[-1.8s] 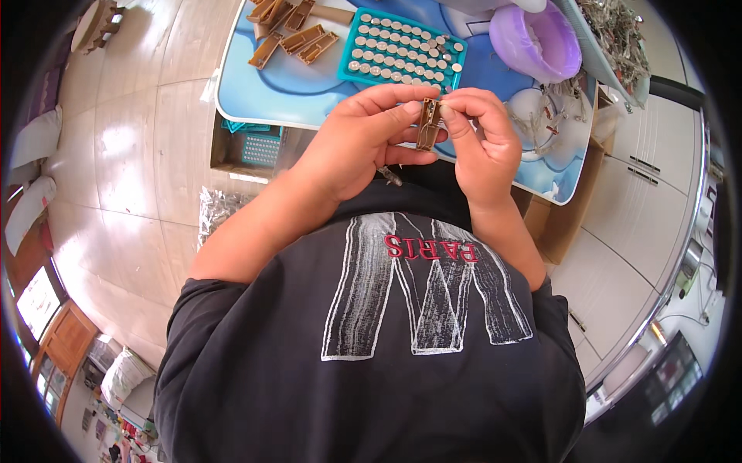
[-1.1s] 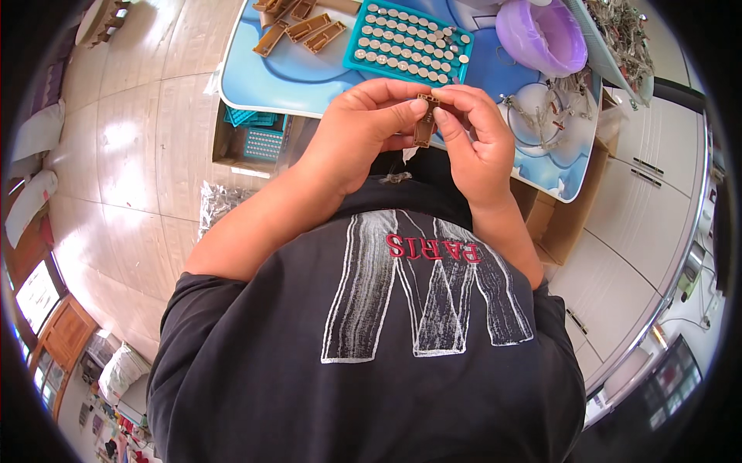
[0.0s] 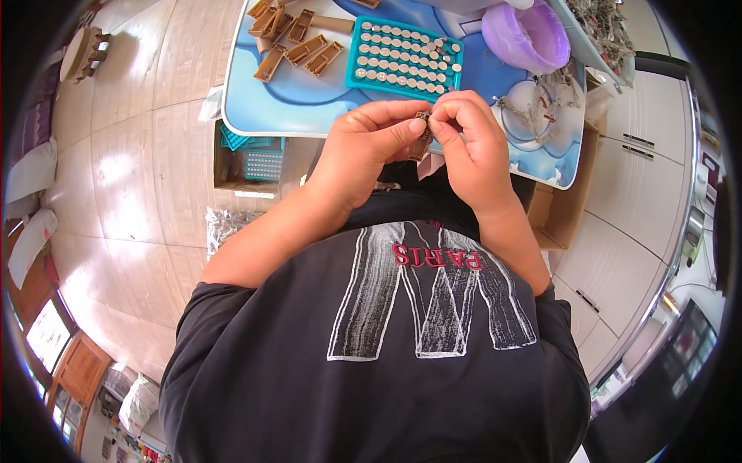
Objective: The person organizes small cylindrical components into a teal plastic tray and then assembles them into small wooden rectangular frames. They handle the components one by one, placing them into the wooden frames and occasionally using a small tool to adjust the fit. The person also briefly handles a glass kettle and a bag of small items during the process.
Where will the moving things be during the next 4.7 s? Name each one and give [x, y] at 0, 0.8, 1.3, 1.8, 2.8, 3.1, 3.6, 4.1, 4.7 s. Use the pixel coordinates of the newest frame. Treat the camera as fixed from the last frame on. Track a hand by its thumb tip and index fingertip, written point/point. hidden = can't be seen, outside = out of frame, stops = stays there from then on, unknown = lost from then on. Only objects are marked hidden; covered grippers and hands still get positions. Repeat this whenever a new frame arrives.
brown plastic battery case half: [420, 137] [415, 116] [411, 112] [413, 116] [432, 90] [433, 95] [434, 105] [429, 106] [421, 111]
LED wire string with switch board: [388, 186] [398, 169] [428, 197] [425, 197] [423, 153] [421, 147] [421, 156] [418, 158] [408, 161]
left hand: [416, 119]/[424, 107] [402, 100]/[401, 87] [398, 99]/[396, 86] [403, 102]/[399, 88] [420, 77]/[421, 71] [423, 77]/[430, 71] [429, 90]/[439, 80] [421, 92]/[427, 80] [412, 97]/[421, 87]
right hand: [436, 122]/[443, 119] [398, 151]/[434, 123] [420, 151]/[442, 132] [428, 158]/[438, 153] [423, 137]/[428, 111] [441, 124]/[447, 98] [443, 103]/[445, 83] [444, 99]/[446, 80] [452, 96]/[458, 90]

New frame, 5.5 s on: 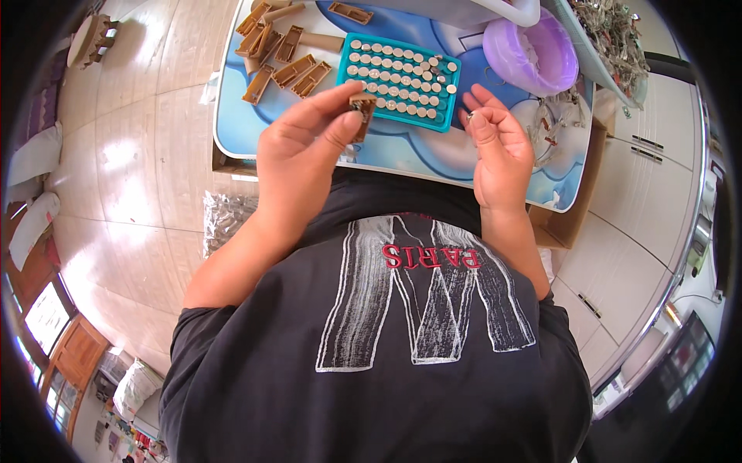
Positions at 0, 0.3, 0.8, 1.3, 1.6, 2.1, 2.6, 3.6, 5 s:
brown plastic battery case half: [361, 118] [351, 98] [392, 100] [434, 137] [431, 139] [427, 138] [425, 146] [422, 141] [411, 138]
teal tray of button batteries: [398, 81] [396, 82] [424, 85] stops
LED wire string with switch board: [349, 153] [350, 149] [384, 145] [413, 186] [414, 189] [415, 186] [410, 186] [409, 187] [403, 189]
silver button battery: [471, 116] [468, 116] [490, 120] [450, 124] [436, 130] [433, 131] [431, 139] hidden hidden
silver button battery: hidden hidden hidden hidden hidden [459, 114] [459, 111] [429, 128] hidden
left hand: [360, 116]/[362, 88] [349, 93]/[350, 68] [391, 97]/[390, 72] [427, 122]/[437, 111] [426, 124]/[435, 111] [420, 126]/[430, 111] [419, 135]/[430, 121] [418, 129]/[430, 116] [410, 123]/[421, 117]
right hand: [475, 116]/[472, 111] [480, 112]/[468, 109] [497, 120]/[491, 115] [451, 130]/[463, 125] [441, 138]/[449, 129] [470, 118]/[473, 110] [463, 116]/[467, 107] [439, 138]/[444, 130] [429, 142]/[427, 127]

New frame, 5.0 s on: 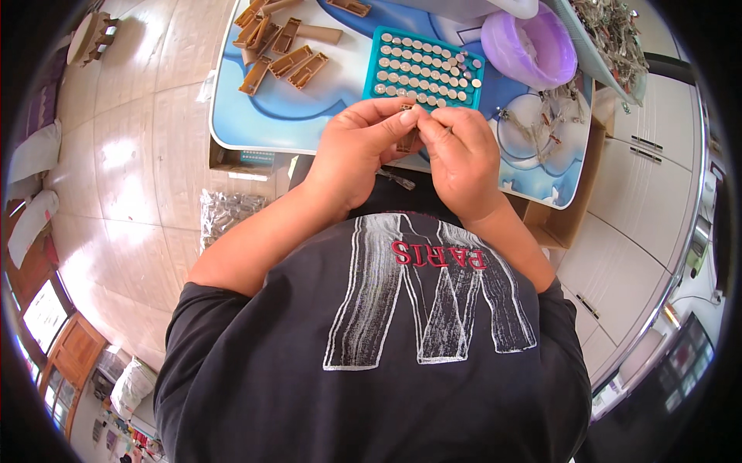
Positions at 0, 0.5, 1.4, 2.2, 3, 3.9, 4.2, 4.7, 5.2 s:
brown plastic battery case half: [407, 128] [375, 130] [369, 147] [412, 140] [417, 139] [429, 129] [440, 147] [452, 142] [455, 138]
brown plastic case cover: [255, 75] [255, 75] hidden [430, 137] [431, 139] [438, 127] [443, 142] [452, 139] [456, 136]
LED wire string with switch board: [399, 181] [373, 185] [362, 194] [400, 194] [404, 192] [412, 183] stops
left hand: [406, 113]/[418, 108] [370, 110]/[385, 108] [367, 115]/[382, 117] [423, 111]/[430, 120] [413, 116]/[435, 111] [437, 140]/[442, 109] [447, 152]/[443, 114] [444, 151]/[442, 136] [448, 133]/[458, 127]
right hand: [425, 133]/[424, 116] [367, 19]/[364, 9] [255, 67]/[246, 64] [415, 166]/[437, 103] [419, 170]/[440, 112] [419, 164]/[445, 106] [452, 148]/[454, 115] [465, 143]/[461, 120] [538, 47]/[533, 34]

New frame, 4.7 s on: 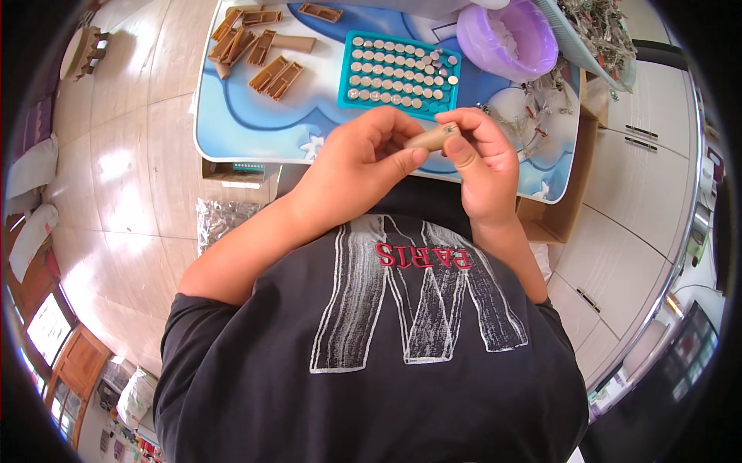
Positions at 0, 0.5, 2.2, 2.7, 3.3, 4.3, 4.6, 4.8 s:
brown plastic battery case half: [431, 141] [434, 136] [401, 143] [409, 143] [409, 145] [410, 149] [405, 150] [409, 159]
brown plastic case cover: [432, 138] [437, 134] [404, 143] [411, 143] [412, 145] [412, 149] [407, 150] [411, 159]
LED wire string with switch board: [392, 184] [391, 185] [392, 202] [399, 201] [398, 199] [400, 201] [391, 197] [388, 204]
left hand: [423, 151]/[422, 135] [426, 132]/[438, 125] [392, 115]/[422, 126] [394, 117]/[427, 126] [397, 117]/[429, 123] [401, 122]/[427, 137] [400, 124]/[427, 132] [408, 130]/[426, 137]
right hand: [443, 142]/[440, 118] [519, 39]/[514, 26] [437, 140]/[441, 133] [430, 139]/[436, 132] [428, 138]/[433, 133] [427, 138]/[435, 135] [423, 141]/[434, 131] [425, 155]/[429, 127]

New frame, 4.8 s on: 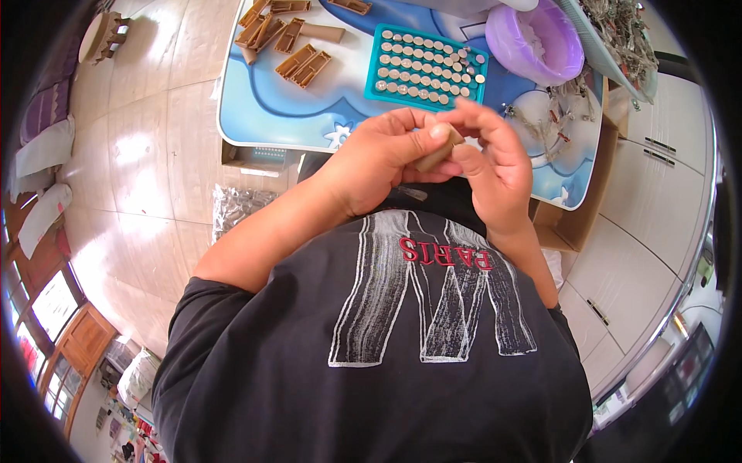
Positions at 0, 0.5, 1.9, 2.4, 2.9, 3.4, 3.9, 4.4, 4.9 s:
brown plastic battery case half: [437, 150] [620, 214] hidden hidden hidden hidden hidden hidden hidden
brown plastic case cover: [439, 150] [620, 214] hidden hidden hidden hidden hidden hidden hidden
brown plastic battery case half: [311, 68] [310, 66] [418, 179] [410, 163] [403, 169] [403, 151] [403, 132] [410, 135] [416, 140]
LED wire string with switch board: hidden hidden [571, 143] [430, 198] [420, 208] [417, 204] [419, 189] [417, 187] [400, 187]
left hand: [438, 122]/[454, 130] [315, 72]/[305, 65] [464, 137]/[476, 149] [441, 122]/[460, 142] [438, 136]/[452, 148] [429, 134]/[441, 145] [402, 95]/[432, 88] [379, 77]/[442, 94] [409, 104]/[442, 101]
right hand: [453, 147]/[458, 120] [630, 209]/[629, 204] [585, 156]/[585, 145] [455, 206]/[459, 191] [463, 138]/[463, 129] [462, 137]/[467, 133] [435, 124]/[443, 118] [425, 118]/[431, 115] [429, 119]/[432, 113]

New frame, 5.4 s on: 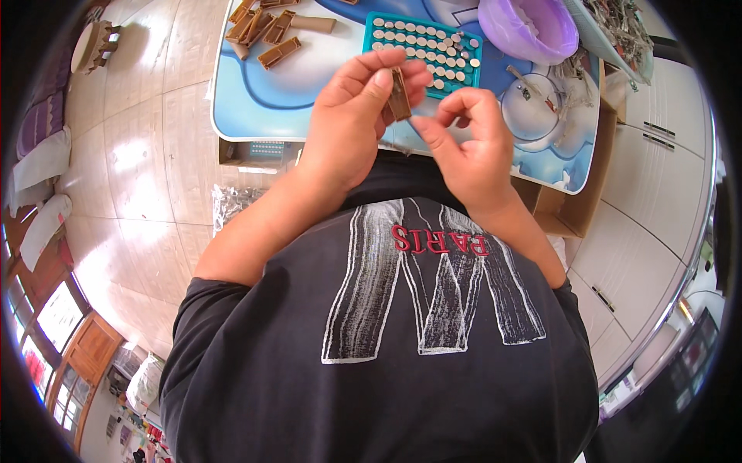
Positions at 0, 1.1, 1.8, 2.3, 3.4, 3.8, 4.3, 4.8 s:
brown plastic battery case half: [398, 95] [399, 86] [408, 110] [398, 119] stops
LED wire string with switch board: [397, 147] [404, 139] [410, 167] [390, 172] [389, 166] stops
silver button battery: hidden hidden [440, 84] [439, 84] [403, 101] [404, 101] [405, 101] hidden
silver button battery: hidden hidden hidden [431, 83] [430, 82] [407, 95] [407, 97] hidden
silver button battery: hidden hidden hidden [420, 80] [420, 80] [420, 80] [420, 78] [407, 93]
left hand: [387, 69]/[407, 55] [384, 65]/[402, 56] [399, 85]/[414, 79] [391, 89]/[406, 88] [389, 84]/[405, 83] [392, 85]/[408, 88] [391, 84]/[407, 85] [394, 85]/[409, 91]
right hand: [416, 124]/[443, 101] [413, 125]/[408, 110] [429, 113]/[427, 99] [446, 90]/[450, 83] [435, 88]/[441, 78] [417, 101]/[426, 94] [430, 85]/[430, 73] [413, 97]/[426, 91]

